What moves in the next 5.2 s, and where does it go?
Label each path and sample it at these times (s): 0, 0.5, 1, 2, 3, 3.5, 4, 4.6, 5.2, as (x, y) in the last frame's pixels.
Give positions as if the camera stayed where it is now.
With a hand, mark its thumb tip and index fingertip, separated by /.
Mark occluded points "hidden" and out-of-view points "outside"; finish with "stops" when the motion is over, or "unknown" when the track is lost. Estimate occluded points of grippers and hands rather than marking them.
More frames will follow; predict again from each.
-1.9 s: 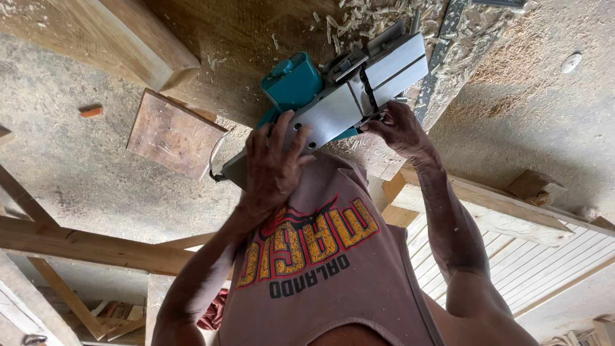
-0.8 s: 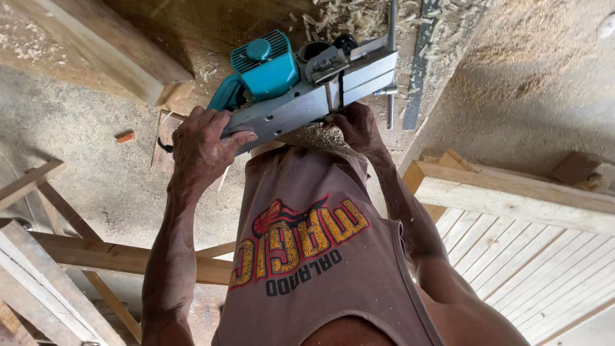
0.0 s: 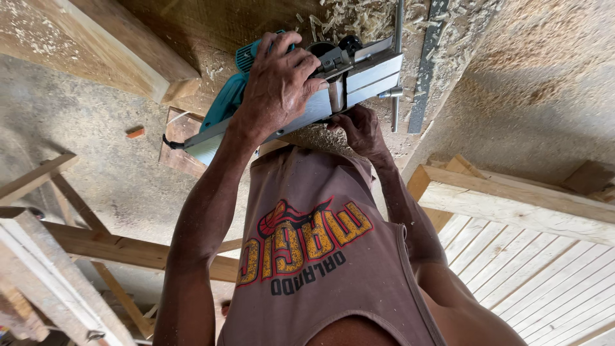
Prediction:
teal electric hand planer: (298, 96) (300, 100) (303, 105) (302, 103) (287, 69) (290, 48) (280, 43) (294, 73) (297, 84)
metal planer fence guide: (397, 75) (397, 75) (397, 75) (397, 75) (403, 73) (419, 86) (434, 55) (440, 43) (442, 30)
left hand: (324, 84)/(314, 64) (319, 76)/(318, 66) (327, 91)/(325, 80) (327, 90)/(325, 79) (266, 75)/(249, 34) (261, 80)/(237, 43) (255, 81)/(236, 78) (262, 120)/(242, 94) (264, 138)/(246, 133)
right hand: (337, 115)/(335, 120) (337, 117)/(338, 125) (338, 123)/(342, 107) (339, 121)/(339, 112) (394, 91)/(409, 73) (410, 103)/(404, 107) (418, 78)/(438, 73) (425, 60)/(437, 58) (433, 47)/(451, 42)

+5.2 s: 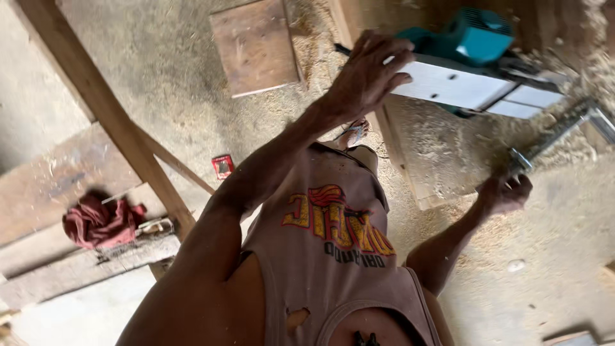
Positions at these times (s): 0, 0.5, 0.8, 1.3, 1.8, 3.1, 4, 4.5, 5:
teal electric hand planer: (466, 75) (443, 68) (443, 68) (443, 68) (443, 68) (443, 68) hidden hidden hidden
square-topped wooden stool: (256, 48) (256, 48) (256, 48) (254, 45) (263, 50) outside outside outside outside
left hand: (408, 80)/(410, 58) (259, 130)/(260, 123) (240, 128)/(241, 125) (235, 89)/(236, 87) (235, 30)/(222, 22) outside outside outside outside
right hand: (517, 156)/(524, 165) (380, 156)/(372, 150) (285, 109)/(285, 107) (269, 23)/(290, 12) (260, 2)/(276, 14) outside outside outside outside

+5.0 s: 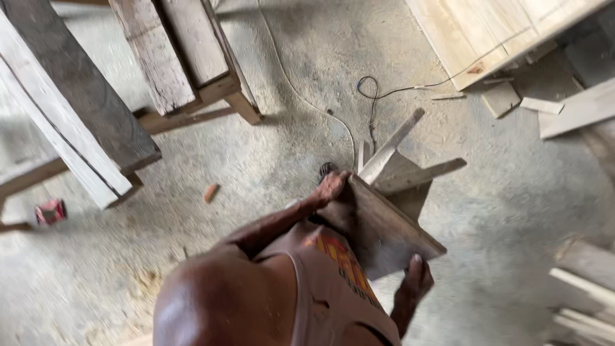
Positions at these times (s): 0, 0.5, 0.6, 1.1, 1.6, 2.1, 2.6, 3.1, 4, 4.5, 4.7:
square-topped wooden stool: (382, 226) (375, 116) (368, 93) (336, 11) outside outside outside outside outside outside outside
left hand: (351, 175)/(351, 179) (316, 70)/(325, 85) (306, 55)/(314, 67) outside outside outside outside outside outside outside outside
right hand: (421, 259)/(412, 259) (422, 95)/(421, 109) (415, 63)/(416, 81) outside outside outside outside outside outside outside outside

